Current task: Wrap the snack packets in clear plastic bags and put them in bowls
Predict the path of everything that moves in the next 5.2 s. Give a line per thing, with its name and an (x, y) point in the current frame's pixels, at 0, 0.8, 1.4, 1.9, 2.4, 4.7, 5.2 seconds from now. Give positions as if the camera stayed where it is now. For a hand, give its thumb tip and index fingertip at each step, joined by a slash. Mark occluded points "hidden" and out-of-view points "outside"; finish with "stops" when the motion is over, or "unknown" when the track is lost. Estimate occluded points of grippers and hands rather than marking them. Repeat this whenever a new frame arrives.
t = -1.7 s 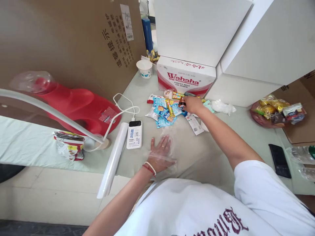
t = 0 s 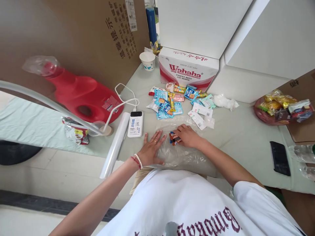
clear plastic bag: (178, 146) (177, 135) (178, 134) (173, 135) (180, 135) (270, 100) (266, 100)
brown and blue snack packets: (175, 138) (178, 136) (178, 136) (173, 136) (178, 135) (268, 100) (266, 100)
left hand: (164, 162)/(166, 135) (160, 143)/(161, 145) (163, 130)/(154, 120) (167, 130)/(163, 125) (174, 135)/(180, 134) (160, 150)/(164, 147) (160, 150)/(165, 148)
right hand: (179, 142)/(173, 132) (195, 142)/(194, 144) (178, 122)/(178, 114) (179, 141)/(172, 139) (180, 150)/(173, 151) (275, 101)/(274, 101) (219, 112)/(218, 111)

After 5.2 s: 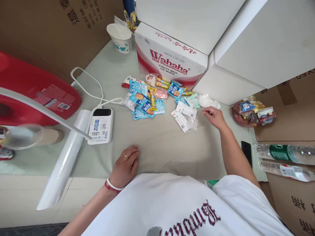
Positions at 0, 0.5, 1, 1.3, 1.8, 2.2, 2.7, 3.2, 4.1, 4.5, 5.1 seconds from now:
clear plastic bag: (193, 124) (181, 138) (163, 139) (162, 143) (160, 144) (145, 136) (150, 148) (146, 148) (152, 147) (150, 147) (155, 151)
left hand: (136, 157)/(142, 155) (162, 146)/(161, 143) (154, 142)/(152, 144) (139, 141)/(139, 146) (147, 136)/(148, 140) (130, 129)/(129, 135) (126, 125)/(135, 132) (138, 131)/(141, 140) (139, 132)/(149, 132) (136, 130)/(145, 130) (140, 131)/(141, 125)
right hand: (204, 114)/(202, 112) (183, 141)/(181, 139) (171, 138)/(172, 139) (177, 135)/(180, 138) (175, 137)/(180, 139) (176, 138)/(179, 138) (158, 136)/(160, 137) (166, 135)/(167, 136) (172, 137)/(173, 136) (164, 145)/(166, 141) (175, 144)/(176, 139)

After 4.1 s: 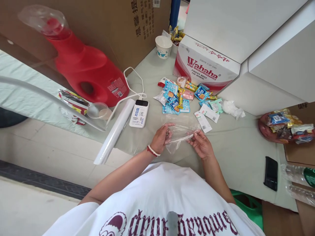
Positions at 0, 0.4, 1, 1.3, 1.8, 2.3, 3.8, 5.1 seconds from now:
clear plastic bag: (180, 136) (178, 136) (181, 141) (184, 139) (186, 138) (183, 144) (183, 144) (181, 136)
white snack packet: (160, 98) (160, 98) (160, 98) (160, 98) (160, 98) (160, 98) (174, 136) (177, 139)
left hand: (169, 123)/(175, 125) (166, 120)/(172, 123) (169, 122)/(167, 118) (169, 131)/(165, 121) (170, 141)/(169, 128) (171, 141)/(169, 127) (160, 142)/(162, 132) (158, 133)/(157, 136)
right hand: (195, 133)/(195, 133) (188, 138)/(188, 136) (196, 140)/(196, 137) (196, 140)/(197, 138) (208, 139)/(205, 137) (205, 113)/(204, 112) (175, 137)/(177, 127) (200, 148)/(199, 150)

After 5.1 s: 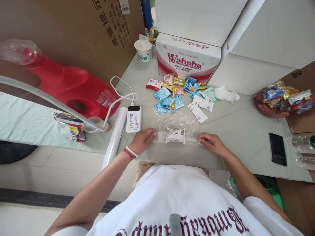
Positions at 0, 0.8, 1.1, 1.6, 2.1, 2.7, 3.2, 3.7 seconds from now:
clear plastic bag: (177, 131) (179, 132) (173, 131) (171, 132) (183, 133) (182, 128) (261, 114) (296, 87)
white snack packet: (176, 136) (178, 135) (172, 132) (170, 132) (183, 134) (182, 130) (260, 114) (296, 87)
left hand: (155, 134)/(156, 137) (171, 137)/(176, 132) (169, 139)/(173, 139) (163, 132)/(160, 134) (176, 137)/(181, 136) (182, 137)/(182, 129) (171, 141)/(173, 137) (159, 147)/(162, 143)
right hand: (199, 139)/(199, 142) (180, 119)/(179, 119) (180, 143)/(170, 141) (180, 142)/(171, 143) (189, 133)/(191, 127) (180, 134)/(178, 131) (261, 119)/(276, 115) (307, 83)/(306, 88)

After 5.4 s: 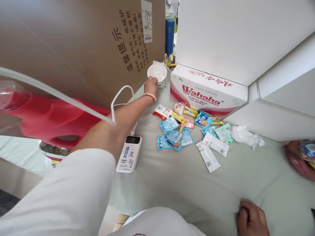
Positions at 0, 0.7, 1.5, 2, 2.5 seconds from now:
paper bowl with blue pattern: (157, 73) (184, 157) (184, 159) (191, 167) (194, 173)
wad of clear plastic bags: (157, 70) (181, 151) (220, 143) (249, 136) (249, 136)
small folded clear plastic bag: hidden hidden (185, 165) (203, 167) (226, 170)
left hand: (157, 83)/(160, 84) (180, 184)/(188, 178) (173, 179)/(181, 179) (182, 194)/(192, 195) (182, 194)/(192, 194)
right hand: (243, 209)/(241, 203) (186, 170)/(184, 155) unknown

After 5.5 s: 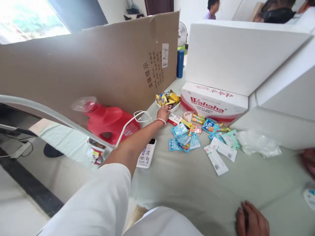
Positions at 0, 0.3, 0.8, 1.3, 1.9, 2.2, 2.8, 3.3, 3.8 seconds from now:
small folded clear plastic bag: hidden hidden hidden hidden hidden hidden (222, 178) (204, 208) (200, 205)
white square bowl: (170, 106) (173, 119) (216, 146) (238, 198) (292, 196) (282, 184) (287, 194) stops
bunch of yellow and assorted snack packets: (167, 98) (165, 104) (181, 118) (197, 131) stops
left hand: (169, 111)/(170, 110) (166, 120)/(165, 121) (196, 126)/(190, 132) (205, 179)/(211, 177) (177, 216)/(179, 219) (163, 203)/(168, 203) (175, 205)/(179, 203) (201, 199)/(198, 201) (191, 190)/(189, 191)
right hand: (238, 211)/(240, 200) (240, 210)/(239, 203) (242, 210)/(238, 203) outside/(263, 219) (276, 205)/(270, 201) (271, 173)/(266, 163) (232, 177)/(226, 172) (215, 204)/(210, 200) (236, 215)/(229, 208)

